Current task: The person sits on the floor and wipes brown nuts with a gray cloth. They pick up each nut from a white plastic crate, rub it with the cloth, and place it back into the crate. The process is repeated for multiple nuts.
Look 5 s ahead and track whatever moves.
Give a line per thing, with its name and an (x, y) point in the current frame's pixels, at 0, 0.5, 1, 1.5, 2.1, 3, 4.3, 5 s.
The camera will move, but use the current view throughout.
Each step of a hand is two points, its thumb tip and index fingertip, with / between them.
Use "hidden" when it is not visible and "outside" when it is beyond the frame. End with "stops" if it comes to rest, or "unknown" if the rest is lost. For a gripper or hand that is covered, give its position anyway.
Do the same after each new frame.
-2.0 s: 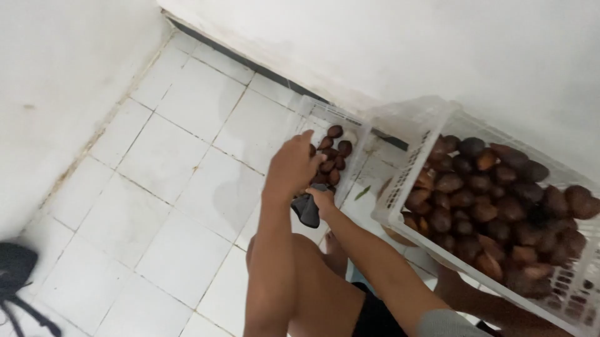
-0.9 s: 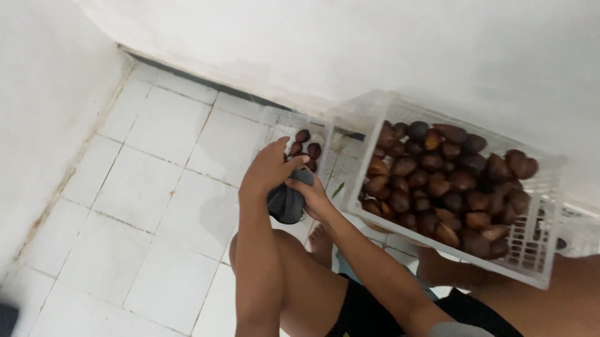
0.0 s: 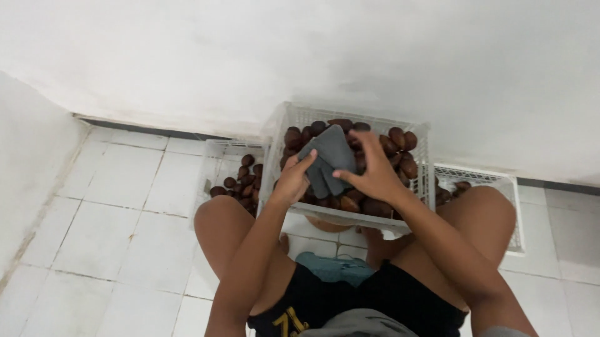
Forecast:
gray cloth: (327, 161) (366, 167) (365, 165) (373, 166) (368, 172) (358, 181) (447, 142) (445, 143)
left hand: (316, 148)/(327, 150) (347, 172)/(347, 149) (356, 173)/(352, 171) (357, 162)/(352, 164) (349, 161)/(345, 155) (348, 166)/(349, 158) (374, 180)/(372, 164) (373, 187)/(366, 190)
right hand: (332, 173)/(350, 132) (370, 176)/(375, 154) (366, 179)/(375, 152) (376, 167)/(385, 156) (387, 166)/(397, 161) (363, 182)/(363, 166) (445, 141)/(459, 137) (443, 138)/(459, 136)

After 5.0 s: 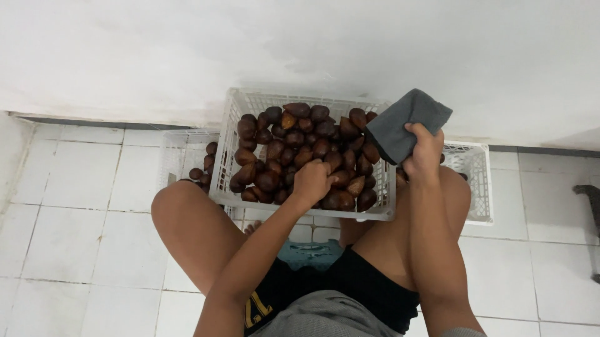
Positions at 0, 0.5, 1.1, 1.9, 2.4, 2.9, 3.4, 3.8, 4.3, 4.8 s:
gray cloth: (406, 124) (393, 127) (330, 157) (316, 162) (339, 157) (341, 158) (310, 166) (340, 162) (321, 167) (348, 159)
brown teardrop-shaped nut: (328, 166) (324, 163) (314, 170) (306, 178) (315, 171) (318, 173) (293, 173) (320, 176) (308, 182) (319, 175)
left hand: (332, 176)/(326, 180) (314, 161)/(308, 167) (316, 175)/(312, 160) (310, 180)/(307, 172) (309, 179)/(311, 168) (318, 183)/(313, 164) (301, 172)/(300, 159) (316, 187)/(315, 169) (316, 186)/(310, 177) (315, 184)/(316, 174)
right hand: (402, 121)/(421, 116) (388, 124)/(412, 110) (342, 147)/(331, 163) (310, 161)/(315, 164) (350, 138)/(336, 150) (337, 145)/(337, 155) (298, 186)/(303, 151) (339, 147)/(337, 166) (310, 169)/(319, 168) (361, 159)/(345, 164)

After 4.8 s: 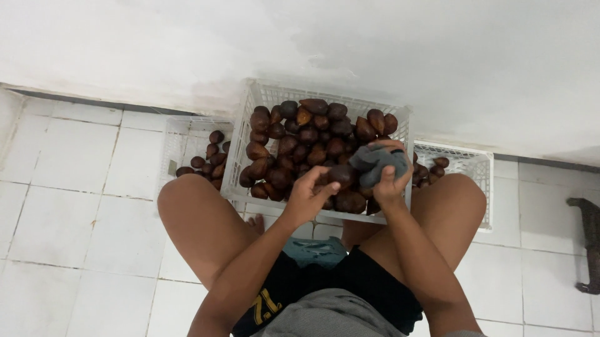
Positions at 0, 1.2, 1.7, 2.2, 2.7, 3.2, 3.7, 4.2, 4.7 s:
gray cloth: (377, 163) (365, 161) (363, 163) (363, 164) (358, 162) (334, 174) (359, 157) (356, 165) (360, 181)
brown teardrop-shaped nut: (340, 176) (331, 174) (328, 173) (323, 167) (311, 155) (316, 170) (328, 165) (339, 181) (336, 183)
left hand: (336, 184)/(336, 174) (336, 184)/(328, 166) (334, 181)/(335, 170) (328, 175)/(326, 163) (308, 163)/(305, 142) (321, 175)/(320, 164) (327, 173)/(320, 157) (346, 195)/(336, 179) (344, 194)/(334, 178)
right hand: (393, 164)/(371, 167) (373, 150)/(363, 164) (365, 161)/(359, 153) (362, 160)/(361, 150) (351, 167)/(360, 146) (320, 175)/(334, 173) (355, 160)/(358, 148) (347, 153)/(357, 176) (357, 185)/(353, 167)

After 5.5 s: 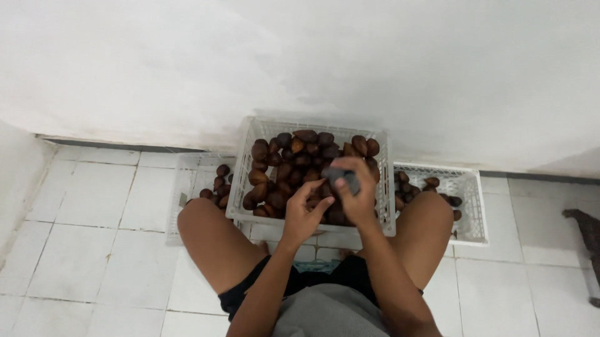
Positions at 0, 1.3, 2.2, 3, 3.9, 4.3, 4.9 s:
gray cloth: (342, 179) (358, 150) (328, 178) (336, 182) (353, 185) (338, 177) (355, 182)
brown teardrop-shaped nut: (325, 188) (323, 154) (311, 182) (319, 192) (322, 186) (313, 180) (320, 187)
left hand: (332, 196)/(327, 181) (325, 154)/(320, 146) (311, 174)/(312, 168) (313, 178)/(322, 193) (330, 190)/(317, 172) (320, 181)/(310, 170) (323, 187)/(316, 177)
right hand: (337, 177)/(335, 164) (393, 130)/(371, 132) (326, 170)/(322, 164) (344, 168)/(328, 184) (387, 171)/(356, 184) (373, 166)/(343, 158) (389, 165)/(361, 177)

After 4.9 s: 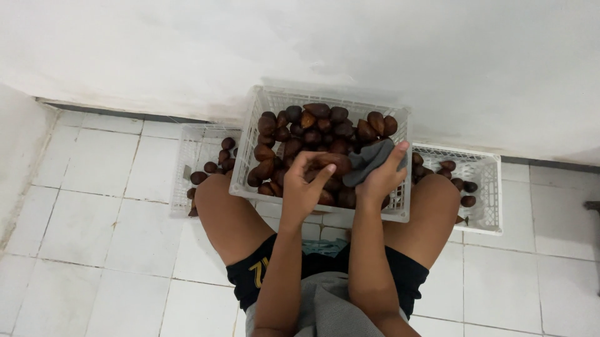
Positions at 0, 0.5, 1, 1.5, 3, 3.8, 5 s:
gray cloth: (371, 161) (365, 159) (352, 158) (354, 162) (347, 163) (351, 164) (360, 163)
brown teardrop-shaped nut: (333, 165) (333, 167) (330, 159) (333, 161) (319, 163) stops
left hand: (335, 165)/(329, 154) (335, 167)/(332, 159) (320, 160)/(324, 157) (325, 163)/(325, 157) (330, 167)/(320, 147) stops
right hand: (411, 143)/(378, 156) (375, 144)/(356, 161) (364, 146)/(347, 131) (371, 145)/(354, 138) (334, 151)/(340, 144) (334, 155)/(342, 141) (348, 152)/(355, 142)

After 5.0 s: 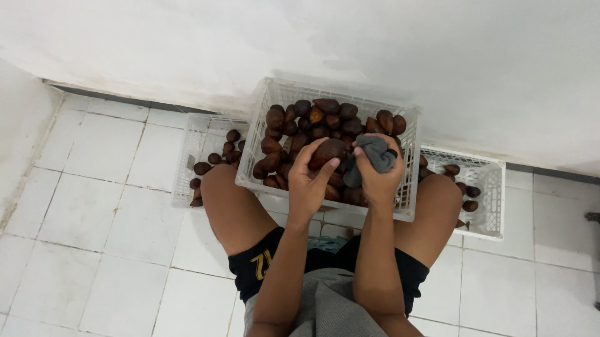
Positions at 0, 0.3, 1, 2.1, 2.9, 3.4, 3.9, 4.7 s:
gray cloth: (369, 157) (365, 160) (374, 161) (368, 164) (360, 169) (372, 155) (366, 169) (376, 163)
brown teardrop-shaped nut: (328, 154) (328, 154) (326, 152) (333, 154) (331, 157) (335, 155) (344, 182) (349, 177)
left hand: (336, 158)/(326, 138) (337, 160)/(327, 137) (333, 157)/(323, 137) (332, 159)/(330, 142) (326, 161)/(327, 146) (333, 161)/(327, 143) (350, 183)/(348, 173) (354, 181)/(350, 165)
right hand: (358, 146)/(365, 136) (350, 152)/(359, 141) (364, 150)/(372, 140) (353, 148)/(355, 149) (345, 152)/(351, 158) (384, 156)/(387, 128) (389, 144)/(368, 172) (390, 136)/(375, 165)

